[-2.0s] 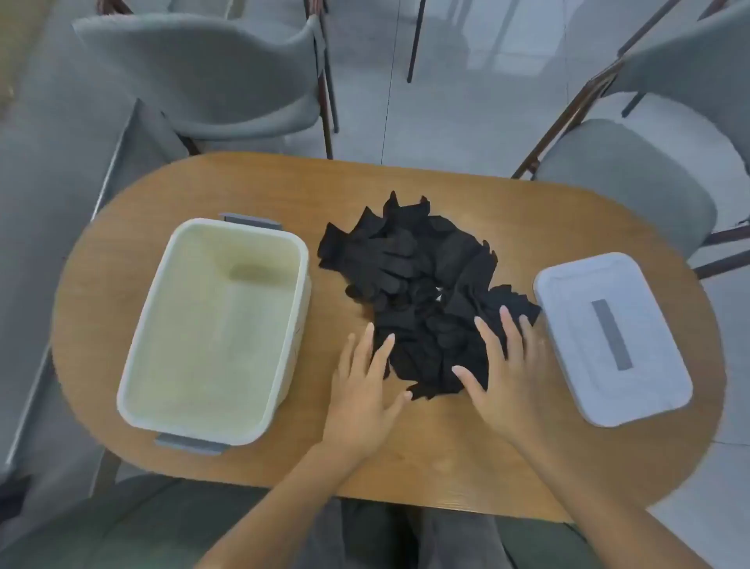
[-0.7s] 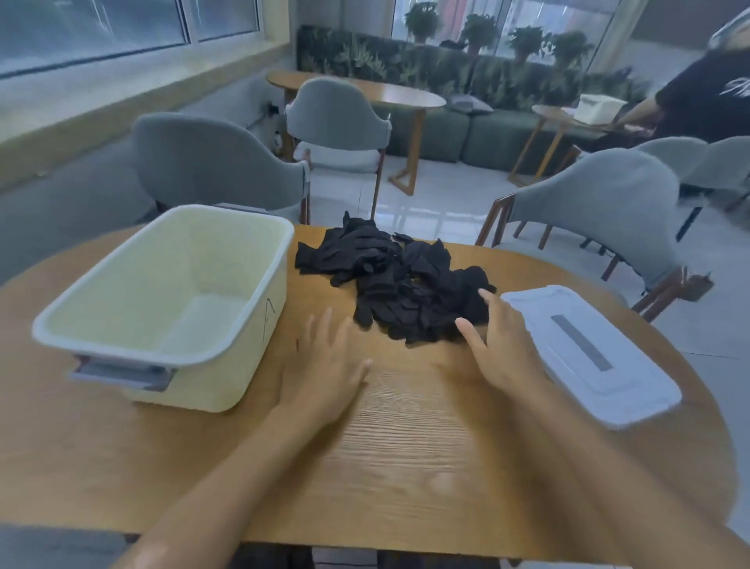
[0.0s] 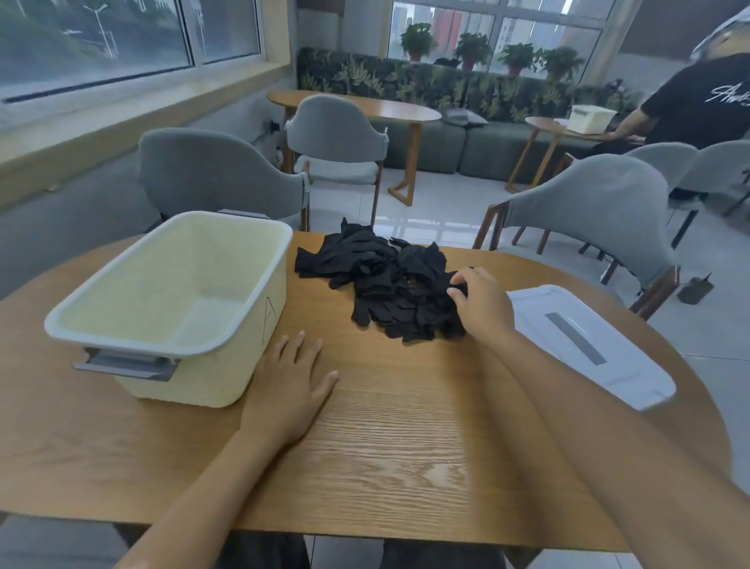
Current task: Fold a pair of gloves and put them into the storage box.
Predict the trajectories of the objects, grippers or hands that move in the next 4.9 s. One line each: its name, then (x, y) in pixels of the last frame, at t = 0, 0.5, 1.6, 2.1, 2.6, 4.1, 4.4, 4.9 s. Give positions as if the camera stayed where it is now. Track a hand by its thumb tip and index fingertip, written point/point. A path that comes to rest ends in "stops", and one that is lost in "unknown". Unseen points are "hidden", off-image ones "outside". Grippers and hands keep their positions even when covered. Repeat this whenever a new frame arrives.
black knit glove: (455, 293) (456, 235) (401, 430) (393, 425) stops
black knit glove: hidden hidden (470, 299) (470, 299) (457, 292) (429, 358) (421, 362) (471, 309)
left hand: (334, 367)/(318, 335) (334, 366)/(318, 332) (333, 368)/(316, 336) (334, 367)/(317, 334) (333, 365)/(316, 331) (334, 367)/(317, 334) (339, 379)/(345, 372) (400, 454)/(404, 415)
right hand: (451, 287)/(453, 283) (470, 206)/(477, 213) (402, 427)/(403, 388) (414, 363)/(415, 348) (463, 300)/(463, 302) (462, 353)/(483, 364) (415, 379)/(433, 392) (499, 295)/(505, 283)

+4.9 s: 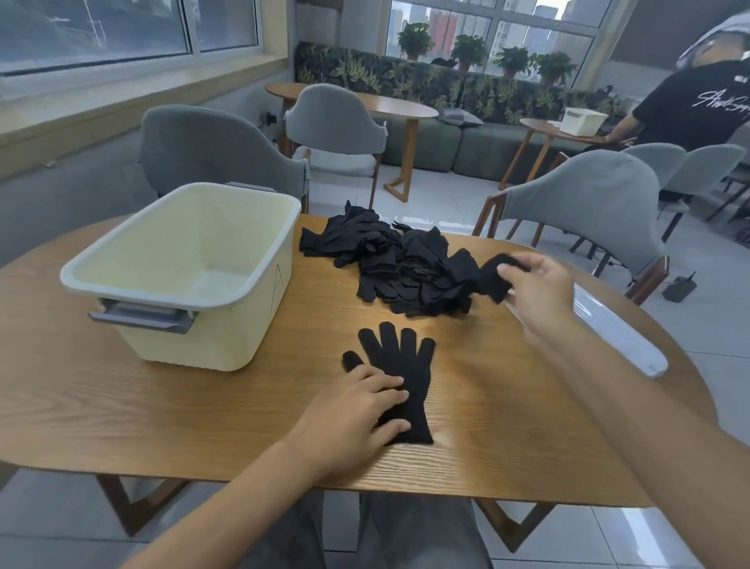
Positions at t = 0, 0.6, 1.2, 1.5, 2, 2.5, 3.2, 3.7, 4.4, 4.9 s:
black knit glove: (398, 381) (387, 392) (391, 396) (392, 394) (391, 396) (387, 379) (393, 367) (393, 367) (397, 364) (400, 360)
black knit glove: (478, 279) (396, 349) (395, 347) (399, 346) (397, 351) (395, 348) (396, 356) (398, 355) stops
left hand: (409, 415)/(412, 381) (383, 407)/(385, 378) (383, 407)/(388, 377) (383, 408)/(390, 381) (383, 407)/(382, 392) (383, 407)/(382, 391) (371, 378)/(362, 363) (373, 387)/(371, 363) (385, 401)/(383, 401) (400, 399)/(393, 375)
right hand: (504, 268)/(511, 257) (404, 388)/(395, 365) (412, 383)/(405, 362) (405, 389)/(397, 372) (409, 393)/(397, 377) (399, 398)/(392, 384) (397, 395)/(392, 383) (394, 397)/(381, 377) (418, 416)/(393, 376) (414, 390)/(403, 383)

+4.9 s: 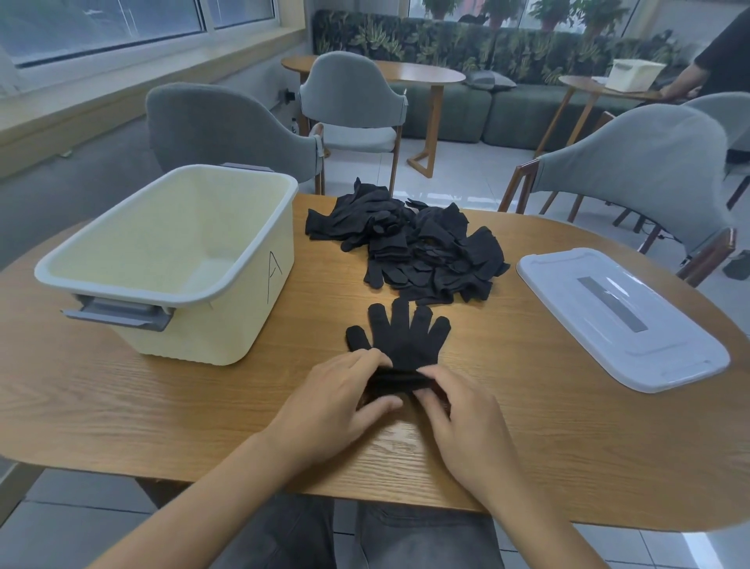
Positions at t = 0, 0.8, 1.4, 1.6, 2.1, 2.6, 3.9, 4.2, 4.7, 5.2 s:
black knit glove: (402, 357) (402, 347) (394, 340) (398, 337) (407, 335) (405, 334) (400, 330) (398, 322) (401, 319) (396, 327)
black knit glove: (402, 352) (403, 344) (397, 340) (401, 337) (406, 335) (403, 337) (400, 332) (398, 324) (401, 320) (396, 329)
left hand: (402, 400)/(396, 373) (392, 365)/(384, 357) (383, 383)/(387, 354) (385, 372)/(389, 353) (390, 346)/(382, 339) (388, 345)/(383, 331) (373, 366)/(391, 338) (388, 324)/(392, 317) (391, 306)/(392, 289) (390, 317)/(398, 306)
right hand: (419, 388)/(407, 380) (420, 388)/(414, 363) (417, 382)/(413, 356) (424, 383)/(420, 362) (419, 352)/(421, 349) (409, 340)/(420, 344) (411, 374)/(406, 339) (413, 330)/(407, 315) (408, 310)/(416, 299) (409, 325)/(406, 308)

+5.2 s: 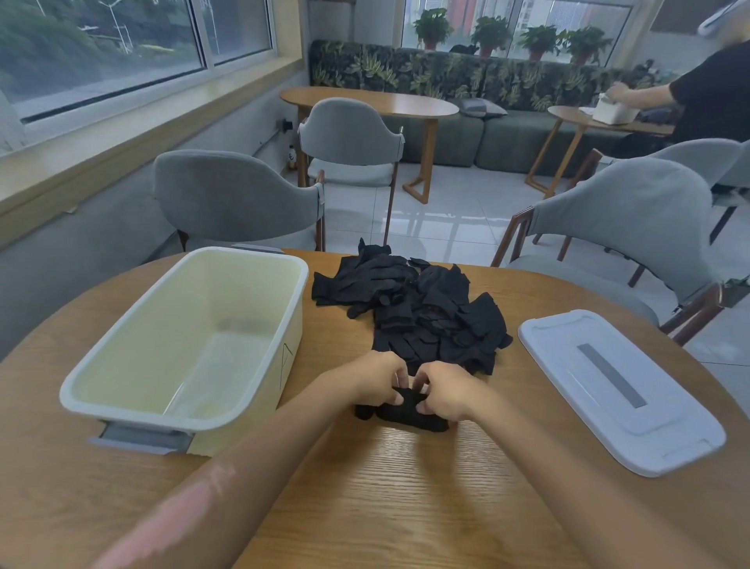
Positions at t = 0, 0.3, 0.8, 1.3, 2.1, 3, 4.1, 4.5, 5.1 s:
black knit glove: (405, 411) (405, 414) (399, 379) (244, 316) (191, 371) (208, 415) (157, 424) stops
black knit glove: (405, 409) (405, 413) (399, 377) (245, 314) (193, 370) (209, 415) (157, 423) stops
left hand: (400, 398)/(406, 383) (399, 402)/(404, 393) (391, 364)/(397, 353) (247, 296)/(256, 292) (197, 355)/(202, 349) (206, 419)/(212, 416) (228, 327)/(216, 316) (332, 326)/(317, 321) (324, 383)/(320, 351)
right hand: (418, 406)/(414, 385) (425, 404)/(410, 386) (412, 374)/(400, 354) (282, 305)/(274, 296) (229, 357)/(220, 345) (234, 420)/(240, 421) (242, 287)/(227, 291) (349, 309)/(342, 309) (353, 336)/(342, 323)

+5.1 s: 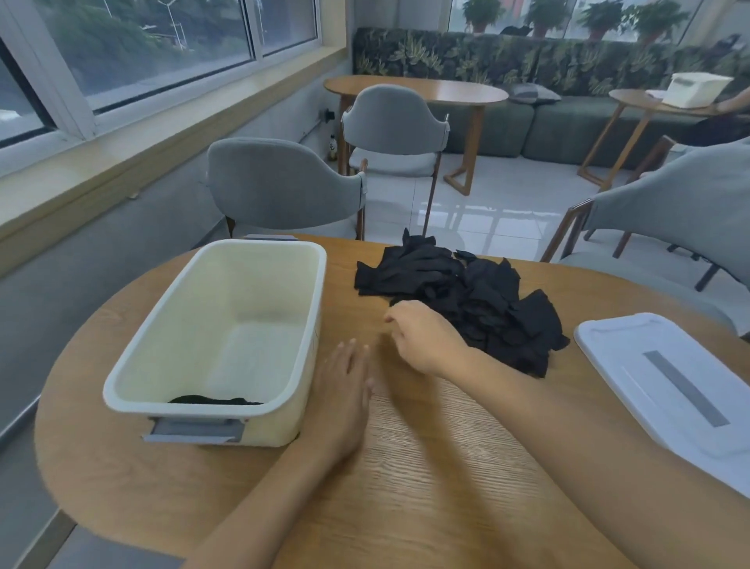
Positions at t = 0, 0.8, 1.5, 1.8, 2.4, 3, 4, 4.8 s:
black knit glove: (398, 272) (384, 271) (466, 211) (429, 374) (423, 424) (412, 445) stops
black knit glove: (537, 323) (537, 323) (537, 323) (537, 323) (537, 323) (536, 320) (574, 276) (484, 352)
left hand: (367, 374)/(363, 341) (361, 383)/(365, 356) (364, 378)/(366, 349) (365, 380)/(365, 353) (366, 379)/(366, 354) (375, 379)/(370, 356) (379, 380)/(370, 358) (378, 385)/(374, 363)
right hand: (398, 328)/(386, 314) (373, 288)/(373, 278) (487, 218)/(480, 205) (482, 390)/(450, 391) (430, 433)/(417, 400) (572, 342)/(544, 309) (615, 253)/(596, 258) (496, 374)/(501, 386)

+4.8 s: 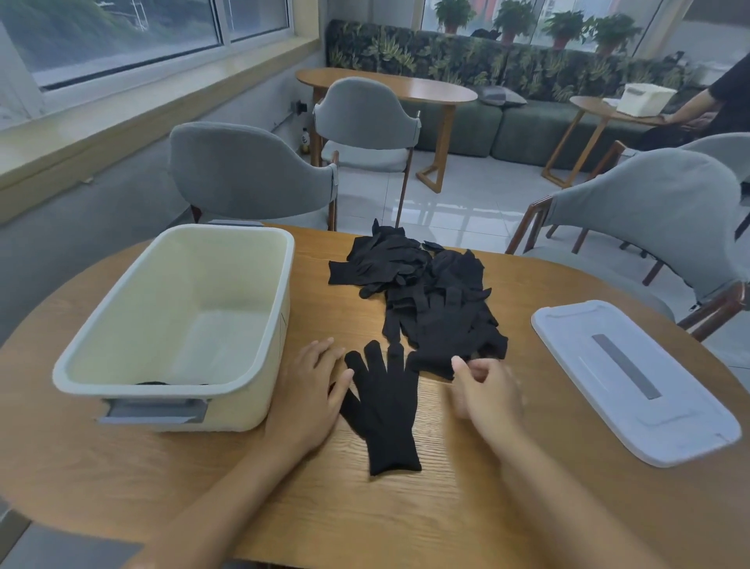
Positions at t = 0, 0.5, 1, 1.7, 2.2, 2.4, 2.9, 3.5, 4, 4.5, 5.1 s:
black knit glove: (448, 336) (442, 322) (366, 375) (374, 377) (369, 384) (368, 387) (370, 388) (367, 392) (368, 394) (365, 394) (374, 395)
left hand: (345, 369)/(342, 348) (374, 442)/(380, 410) (363, 452)/(368, 417) (361, 442)/(369, 408) (361, 439)/(365, 430) (361, 440)/(364, 429) (363, 440)/(367, 428) (328, 401)/(330, 406) (367, 441)/(368, 415) (366, 439)/(370, 414) (375, 471)/(376, 441)
right hand: (458, 356)/(463, 368) (453, 322)/(461, 316) (375, 423)/(362, 406) (391, 435)/(379, 405) (396, 432)/(376, 417) (395, 438)/(377, 423) (392, 439)/(379, 421) (387, 424)/(374, 410) (382, 394)/(364, 370) (375, 395)/(353, 361) (404, 442)/(386, 422)

